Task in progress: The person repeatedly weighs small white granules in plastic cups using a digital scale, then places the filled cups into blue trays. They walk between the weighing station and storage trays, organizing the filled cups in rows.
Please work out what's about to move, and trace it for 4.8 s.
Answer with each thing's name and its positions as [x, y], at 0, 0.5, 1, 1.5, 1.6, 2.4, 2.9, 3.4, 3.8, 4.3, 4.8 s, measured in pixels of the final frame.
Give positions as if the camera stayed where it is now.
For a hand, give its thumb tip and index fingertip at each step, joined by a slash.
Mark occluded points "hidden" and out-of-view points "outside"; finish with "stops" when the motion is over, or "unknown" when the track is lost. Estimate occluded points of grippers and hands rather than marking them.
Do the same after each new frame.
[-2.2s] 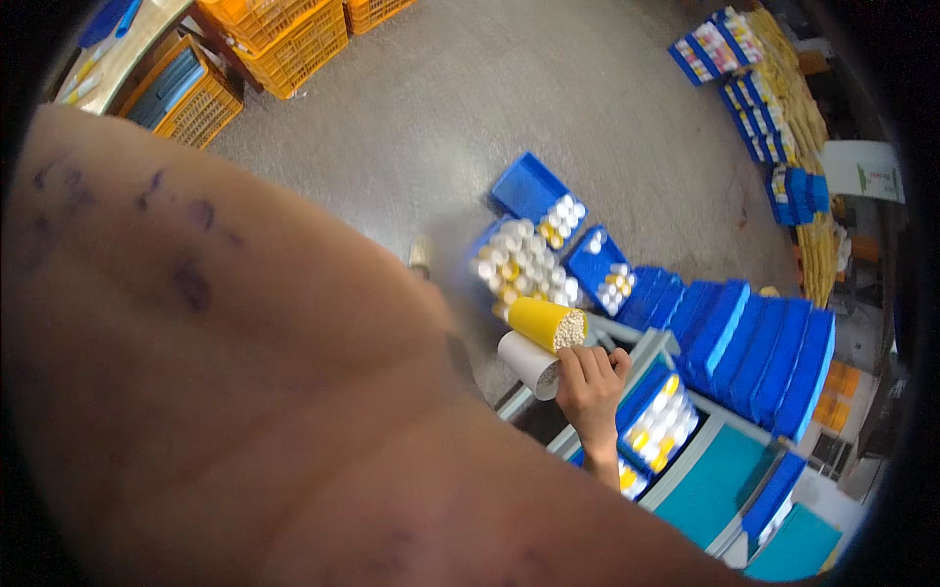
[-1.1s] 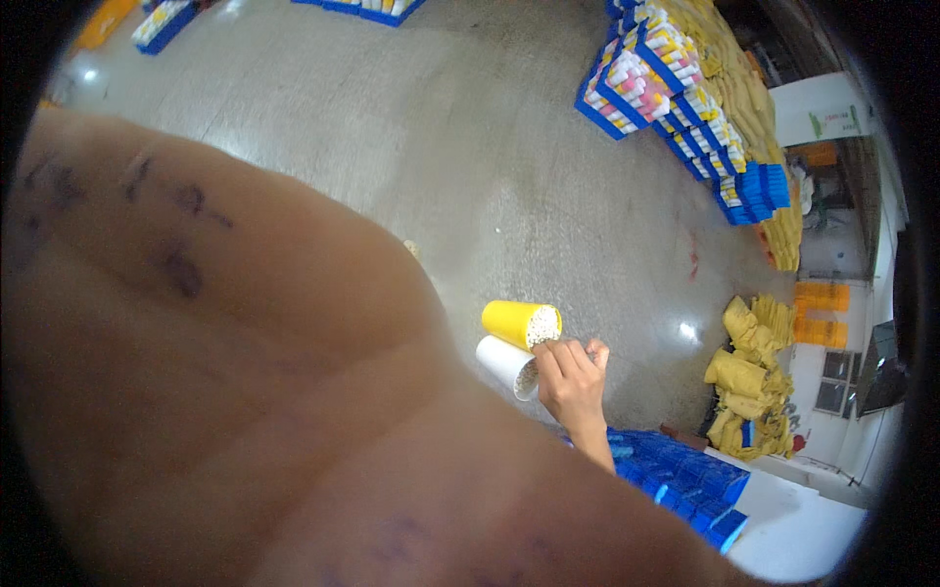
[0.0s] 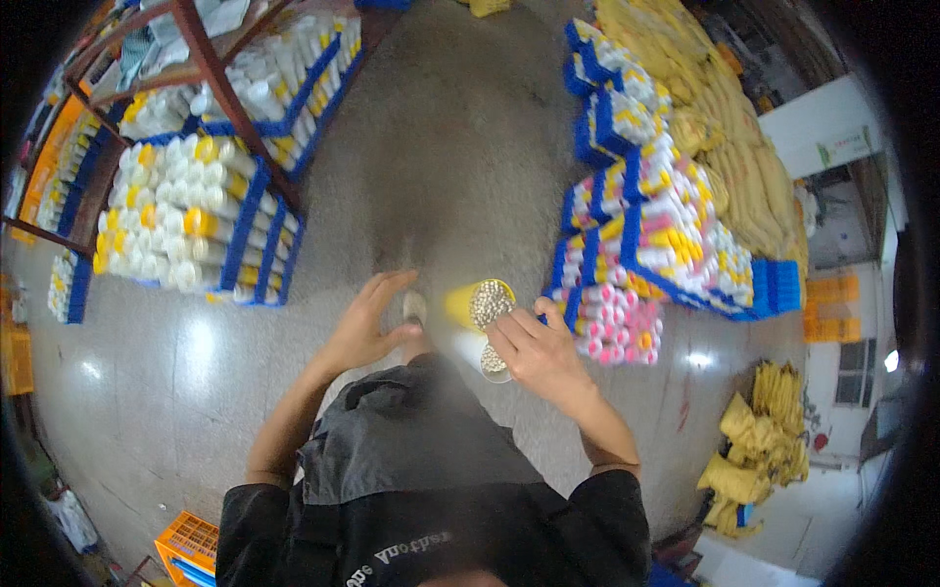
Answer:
yellow plastic cup: [480, 305] [426, 12] outside outside outside outside outside outside outside outside outside
white plastic cup: [485, 354] [439, 29] outside outside outside outside stops
left hand: [420, 335]/[412, 276] [439, 26]/[429, 8] outside outside outside outside outside outside outside outside outside
right hand: [505, 344]/[495, 331] [448, 15]/[443, 13] outside outside outside outside outside outside outside outside outside

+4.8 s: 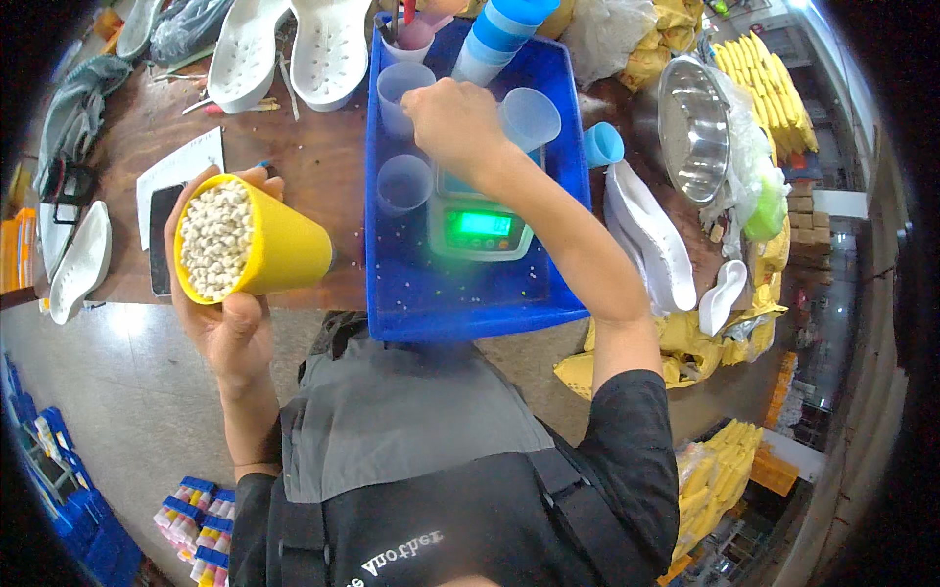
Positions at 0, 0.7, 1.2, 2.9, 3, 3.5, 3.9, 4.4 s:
yellow plastic cup: [250, 241] [356, 202] [333, 212] [435, 165] [438, 164] [503, 158] [489, 102] [529, 62]
tall translucent cup: [523, 123] [523, 123] [523, 123] [514, 202] [515, 202] [532, 195] [529, 146] [535, 149]
translucent cup with a few granules: [404, 97] [433, 96] stops
left hand: [238, 310]/[210, 175] [375, 252]/[321, 136] [351, 261]/[290, 147] [458, 216]/[491, 146] [461, 214]/[493, 146] [501, 208]/[535, 123] [520, 141]/[492, 53] [594, 124]/[613, 105]
right hand: [413, 116]/[416, 112] [532, 251]/[514, 237] [537, 243]/[525, 229] [476, 222]/[506, 159] [476, 221]/[508, 159] [499, 216]/[540, 159] [503, 168]/[540, 107] [590, 104]/[579, 74]

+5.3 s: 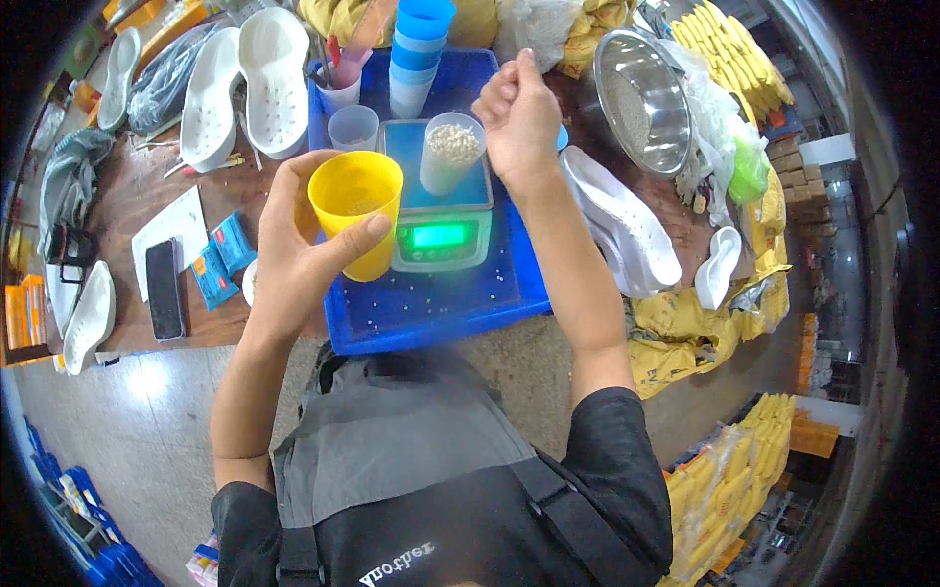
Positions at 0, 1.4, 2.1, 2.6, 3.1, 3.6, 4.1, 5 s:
yellow plastic cup: [357, 210] [377, 134] [403, 104] [421, 86] [399, 152] [389, 202] [410, 201] [398, 295]
left hand: [390, 216]/[342, 158] [417, 132]/[359, 76] [440, 136]/[409, 54] [457, 110]/[496, 48] [449, 165]/[393, 97] [425, 214]/[382, 151] [440, 220]/[405, 158] [405, 331]/[412, 259]
right hand: [527, 51]/[509, 77] [512, 59]/[485, 74] [529, 70]/[489, 61] [499, 80]/[465, 66] [503, 70]/[497, 55] [483, 75]/[474, 67] [425, 134]/[408, 135] [473, 150]/[472, 137]

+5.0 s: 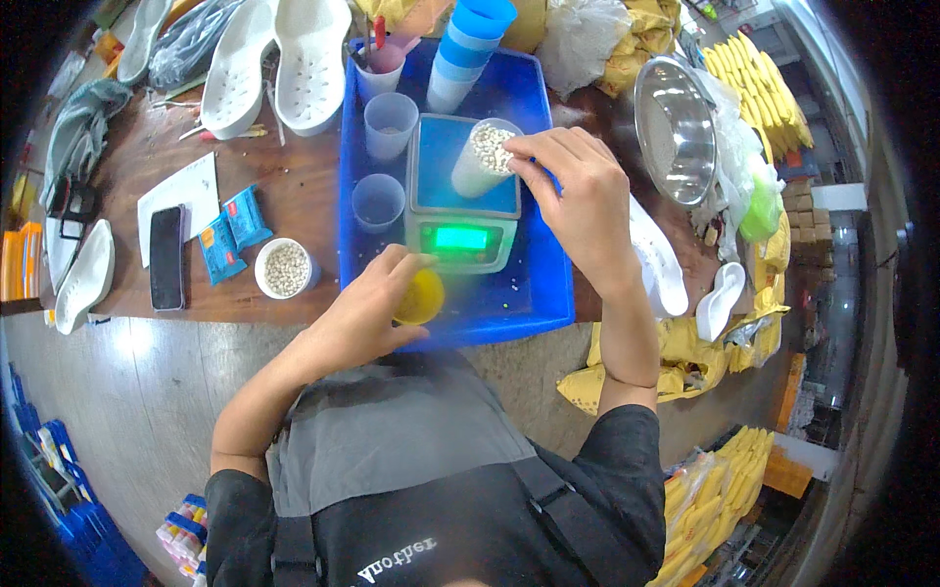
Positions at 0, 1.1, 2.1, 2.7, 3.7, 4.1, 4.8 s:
white plastic cup: [286, 269] [286, 269] [286, 269] [286, 269] [292, 273] [260, 322] [271, 303]
tall translucent cup: [486, 157] [486, 157] [480, 151] [434, 136] [281, 176] [274, 239] [267, 236]
empty translucent cup: [378, 203] [378, 203] [387, 176] [226, 178] [265, 175] stops
left hand: [418, 331]/[435, 261] [239, 276]/[226, 259] [414, 209]/[395, 139] [254, 179]/[223, 138] [334, 301]/[290, 235] [305, 331]/[255, 287] [319, 350]/[288, 255]
right hand: [517, 161]/[518, 148] [437, 306]/[423, 290] [462, 183]/[488, 120] [427, 166]/[448, 95] [299, 211]/[294, 129] [294, 260]/[272, 204] [422, 324]/[400, 264]

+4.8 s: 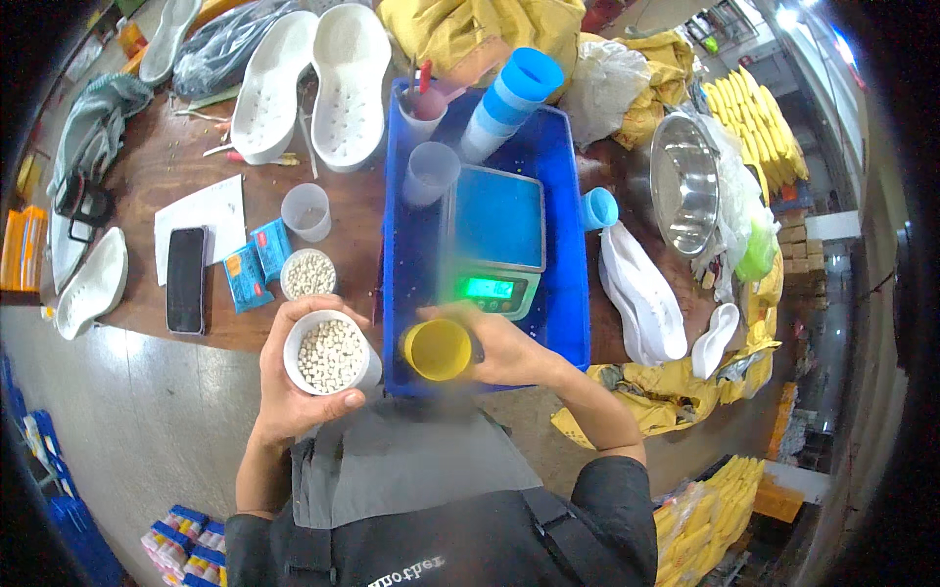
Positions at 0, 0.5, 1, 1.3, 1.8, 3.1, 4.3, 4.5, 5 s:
yellow plastic cup: [436, 348] [530, 254] [572, 271] [535, 214] [542, 215] [542, 215] [542, 215] [542, 215] [512, 223]
white plastic cup: [332, 354] [459, 308] [468, 312] [439, 301] [427, 277] [451, 240] [435, 231] [432, 234] [464, 207]
left hand: [372, 397]/[336, 301] [486, 353]/[478, 259] [499, 343]/[499, 257] [467, 337]/[450, 234] [451, 323]/[410, 206] [464, 273]/[419, 183] [453, 258]/[405, 177] [453, 259]/[404, 181] [472, 252]/[481, 169]
right hand: [452, 367]/[434, 310] [536, 279]/[519, 265] [555, 270]/[549, 283] [515, 228]/[550, 191] [547, 310]/[546, 303] [523, 300]/[524, 271] [558, 261]/[567, 234] [539, 250]/[555, 208] [478, 248]/[506, 188]

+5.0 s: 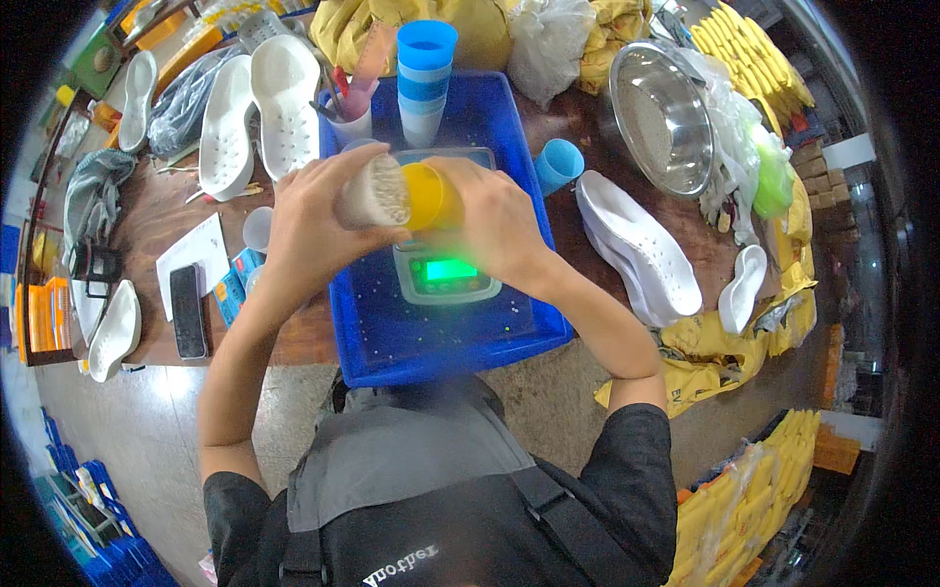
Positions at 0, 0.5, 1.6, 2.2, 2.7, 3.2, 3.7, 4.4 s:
yellow plastic cup: [423, 197] [451, 189] hidden [454, 191] stops
white plastic cup: [367, 194] [410, 178] [471, 145] [349, 207] [393, 307] stops
left hand: [399, 236]/[384, 152] [417, 218]/[436, 141] [478, 167]/[466, 111] [372, 198]/[336, 158] [400, 343]/[403, 274] [201, 298]/[164, 299] [199, 295]/[154, 300] [396, 340]/[369, 273]
right hand: [419, 231]/[429, 164] [427, 226]/[453, 162] [519, 113]/[490, 105] [538, 68]/[519, 97] [549, 81]/[545, 114] [584, 80]/[584, 116] [580, 80]/[581, 117] [564, 79]/[563, 111]

